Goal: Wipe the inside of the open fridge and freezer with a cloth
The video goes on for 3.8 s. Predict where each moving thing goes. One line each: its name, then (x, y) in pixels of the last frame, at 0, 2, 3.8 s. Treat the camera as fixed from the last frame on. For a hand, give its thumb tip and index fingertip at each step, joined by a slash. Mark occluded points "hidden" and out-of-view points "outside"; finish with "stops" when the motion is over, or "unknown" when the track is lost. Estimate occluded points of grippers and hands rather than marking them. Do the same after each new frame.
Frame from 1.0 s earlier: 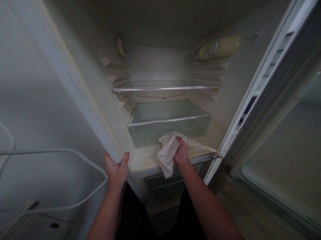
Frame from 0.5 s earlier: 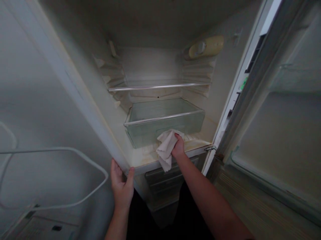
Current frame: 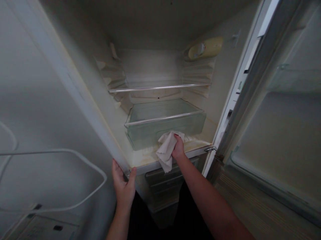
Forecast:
clear green crisper drawer: (165, 125) hidden (164, 145)
left hand: (137, 167)/(115, 158) (138, 178)/(137, 176) (130, 165)/(124, 157)

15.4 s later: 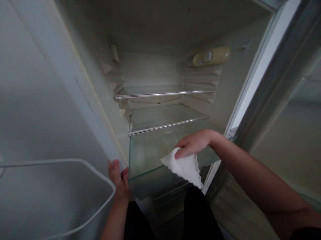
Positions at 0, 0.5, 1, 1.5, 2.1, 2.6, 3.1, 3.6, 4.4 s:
white cleaning cloth: (185, 167) (194, 142) (136, 193) (212, 153) (207, 144) (172, 158) (166, 158) (211, 138) (142, 140)
clear green crisper drawer: (173, 152) (173, 152) (173, 152) (173, 152) (174, 142) (175, 140) (175, 139) (174, 138) (171, 129)
right hand: (173, 160)/(181, 164) (195, 139)/(204, 148) (126, 236)/(129, 203) (201, 161)/(207, 158) (200, 146)/(214, 137) (159, 171)/(163, 158) (156, 174)/(156, 164) (200, 140)/(215, 130) (142, 154)/(136, 147)

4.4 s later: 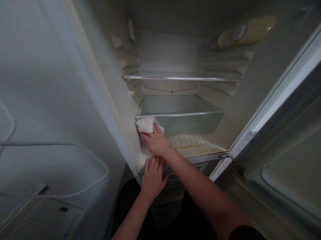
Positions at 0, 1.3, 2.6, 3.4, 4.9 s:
white cleaning cloth: (148, 125) (204, 122) (172, 142) (191, 144) (190, 148)
left hand: (168, 169)/(164, 157) (167, 172)/(166, 157) (169, 175)/(165, 158) (164, 180)/(164, 164) (149, 173)/(129, 167)
right hand: (146, 139)/(141, 131) (194, 119)/(203, 113) (162, 151)/(159, 146) (180, 151)/(184, 142) (182, 154)/(184, 146)

